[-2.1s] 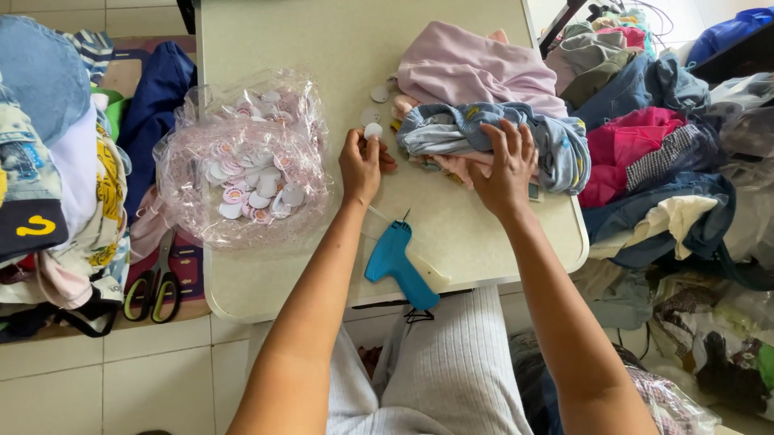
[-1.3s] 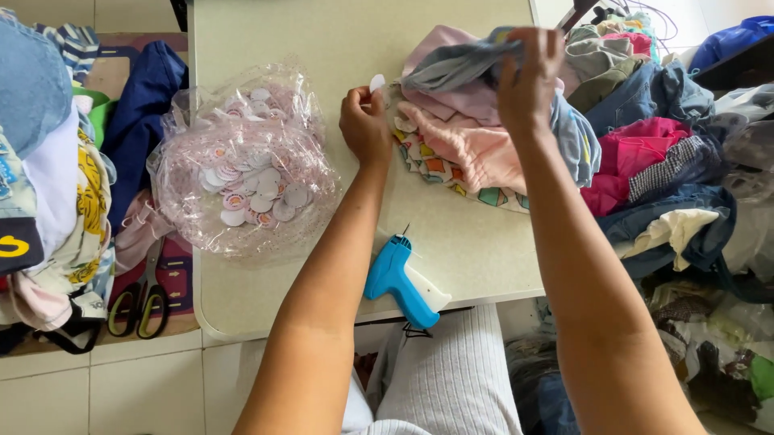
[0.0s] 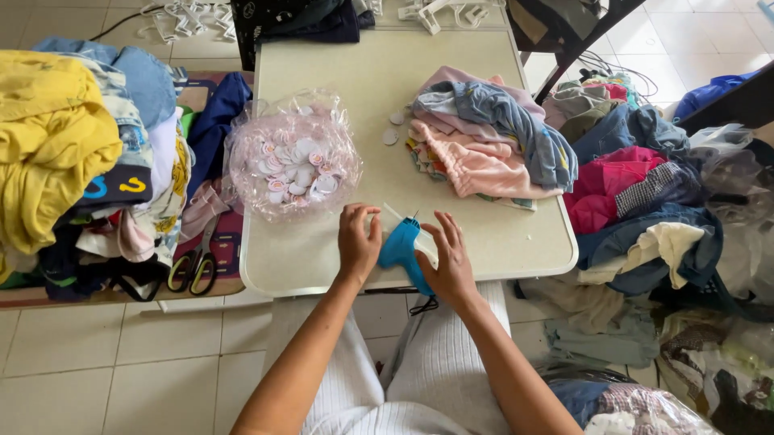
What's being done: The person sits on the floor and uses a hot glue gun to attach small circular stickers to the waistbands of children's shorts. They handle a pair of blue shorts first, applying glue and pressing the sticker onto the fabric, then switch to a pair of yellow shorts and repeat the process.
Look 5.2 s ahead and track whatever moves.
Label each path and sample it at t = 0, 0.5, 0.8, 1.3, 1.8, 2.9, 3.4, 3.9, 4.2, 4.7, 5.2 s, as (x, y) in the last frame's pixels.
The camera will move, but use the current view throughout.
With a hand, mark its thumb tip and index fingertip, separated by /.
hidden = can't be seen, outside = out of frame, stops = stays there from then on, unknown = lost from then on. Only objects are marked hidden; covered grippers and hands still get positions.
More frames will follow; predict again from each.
small round white tag: (397, 117) (397, 117) (397, 117) (397, 117) (397, 117) (397, 117) (397, 117) (399, 116) (403, 114) (407, 129) (407, 117)
left hand: (377, 217)/(380, 212) (365, 254)/(368, 253) (367, 255)/(370, 256) (370, 258)/(374, 256) (371, 257)/(375, 255) (376, 255)/(379, 254) (374, 258)/(375, 247) stops
right hand: (417, 249)/(421, 224) (420, 270)/(429, 250) (406, 279)/(426, 245) (409, 269)/(426, 240) (408, 269)/(426, 240) (447, 175)/(446, 170) (421, 116)/(407, 96) (416, 116)/(416, 112) (412, 125)/(412, 118) (419, 134)/(413, 127) (416, 128)/(416, 119)

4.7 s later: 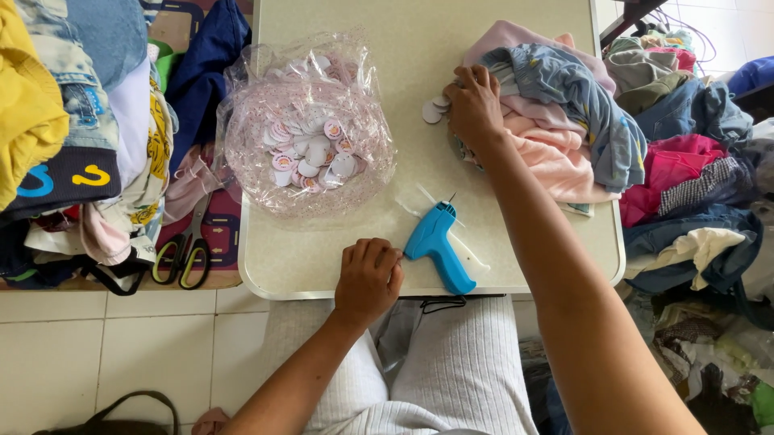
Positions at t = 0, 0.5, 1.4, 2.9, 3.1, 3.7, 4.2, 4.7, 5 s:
yellow printed shorts: (24, 106) (24, 106) (24, 106) (24, 106) (24, 106) outside (2, 103) (245, 376) (395, 331)
small round white tag: (441, 100) (444, 85) hidden (433, 121) stops
left hand: (396, 263)/(397, 255) (397, 264)/(398, 254) (398, 261)/(400, 253) (370, 254)/(380, 248) (362, 260)/(373, 248) (42, 182)/outside outside outside (384, 308)/(388, 269)
right hand: (454, 107)/(447, 96) (451, 99)/(452, 86) (430, 113)/(433, 77) (444, 263)/(472, 231) (444, 264)/(472, 232) (456, 265)/(482, 237) (465, 269)/(494, 233) (436, 375)/(443, 303) (402, 336)/(406, 314)

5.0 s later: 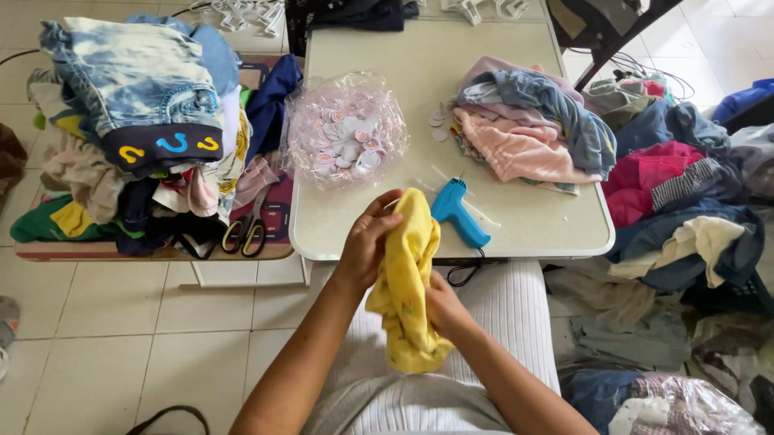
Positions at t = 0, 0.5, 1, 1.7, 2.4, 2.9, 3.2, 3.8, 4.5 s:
yellow printed shorts: (408, 280) (402, 237) (370, 250) (401, 231) (444, 264) (417, 252) (416, 241) (426, 241) (416, 240)
left hand: (397, 219)/(400, 197) (372, 217)/(372, 206) (353, 224)/(356, 215) (336, 219)/(356, 185) (413, 296)/(417, 274) (397, 224)/(390, 212) (375, 208)/(366, 208) (331, 208)/(343, 191) (347, 215)/(340, 193)
right hand: (413, 266)/(417, 256) (433, 232)/(428, 215) (405, 235)/(389, 222) (497, 248)/(482, 240) (462, 226)/(455, 219) (444, 230)/(437, 220) (474, 226)/(465, 219) (502, 225)/(495, 220) (487, 218)/(484, 207)

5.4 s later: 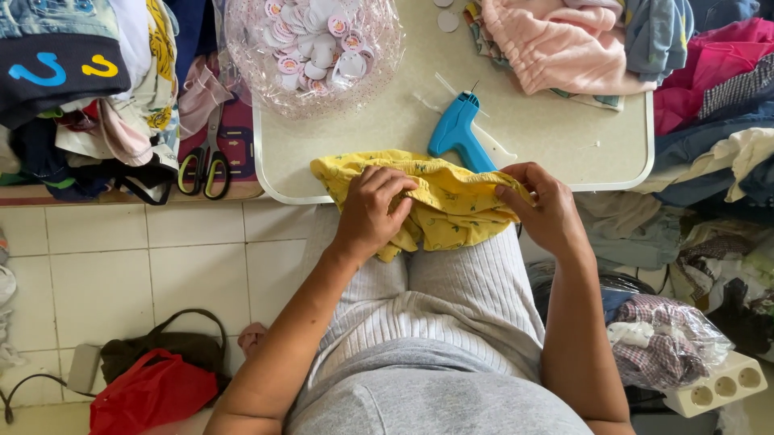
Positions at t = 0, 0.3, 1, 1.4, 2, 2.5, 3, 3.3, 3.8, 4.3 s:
yellow printed shorts: (426, 202) (421, 203) (408, 210) (409, 207) (408, 207) (430, 212) (431, 213) (429, 211) (389, 245) (420, 274)
left hand: (408, 198)/(416, 188) (416, 196)/(423, 189) (425, 209)/(431, 205) (425, 214)/(431, 206) (427, 210)/(432, 209) (422, 201)/(431, 208) (423, 212)/(426, 203) (406, 205)/(412, 197) (397, 188)/(409, 179) (421, 258)/(456, 237)
right hand: (500, 189)/(502, 175) (489, 202)/(485, 189) (454, 230)/(443, 205) (445, 223)/(435, 210) (441, 213)/(437, 198) (504, 176)/(502, 174) (604, 150)/(603, 138) (554, 159)/(551, 147) (391, 339)/(362, 310) (507, 236)/(486, 192)

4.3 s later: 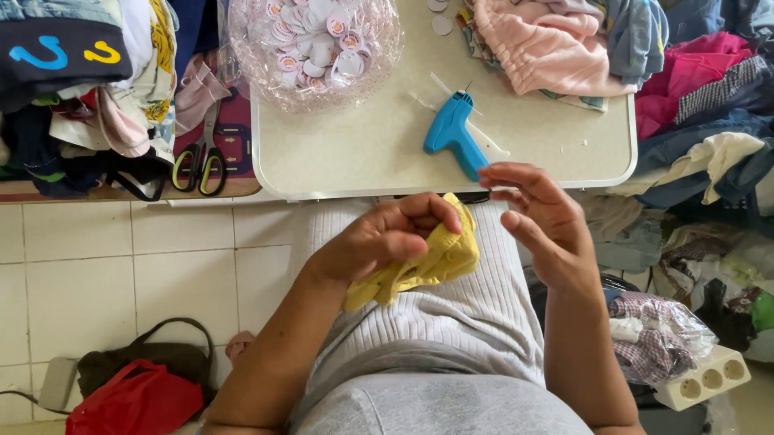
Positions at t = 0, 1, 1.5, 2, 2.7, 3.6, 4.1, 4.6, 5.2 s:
yellow printed shorts: (423, 260) (394, 206) (378, 210) (379, 212) (381, 228) (385, 225) (382, 224) (382, 222) (377, 214)
left hand: (425, 243)/(457, 224) (337, 149)/(335, 168) (388, 166)/(390, 158) (390, 170)/(391, 159) (396, 191)/(400, 179) (393, 187)/(398, 177) (392, 185)/(397, 175) (391, 184)/(395, 174) (343, 92)/(343, 81)
right hand: (505, 223)/(484, 183) (453, 191)/(465, 163) (422, 193)/(415, 179) (422, 191)/(418, 183) (437, 199)/(426, 197) (443, 195)/(427, 195) (442, 192)/(425, 192) stops

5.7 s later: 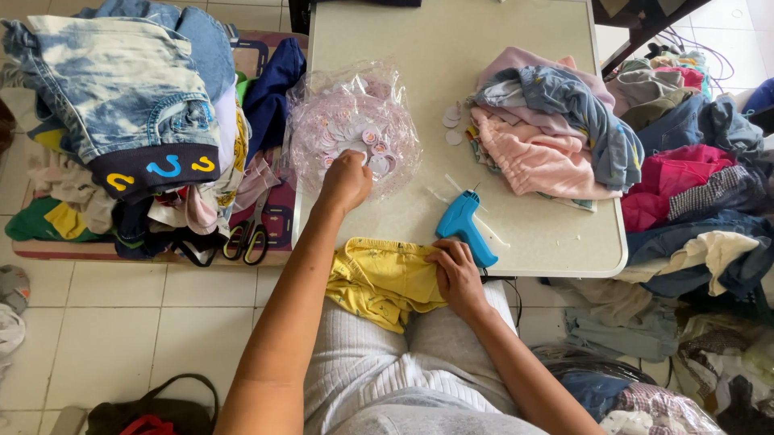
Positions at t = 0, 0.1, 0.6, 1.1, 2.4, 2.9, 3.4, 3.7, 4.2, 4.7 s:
small round white tag: hidden (361, 159) (411, 269) (408, 283) (420, 264) stops
left hand: (362, 170)/(364, 166) (360, 168)/(364, 156) (410, 270)/(412, 253) (405, 281)/(407, 275) (352, 159)/(353, 151) (359, 159)/(354, 157) (349, 160)/(359, 140) (351, 156)/(363, 142) (348, 155)/(356, 148) (348, 151)/(350, 153)
right hand: (440, 262)/(427, 261) (439, 263)/(427, 260) (420, 274)/(414, 266) (410, 281)/(409, 282) (424, 268)/(420, 264) stops

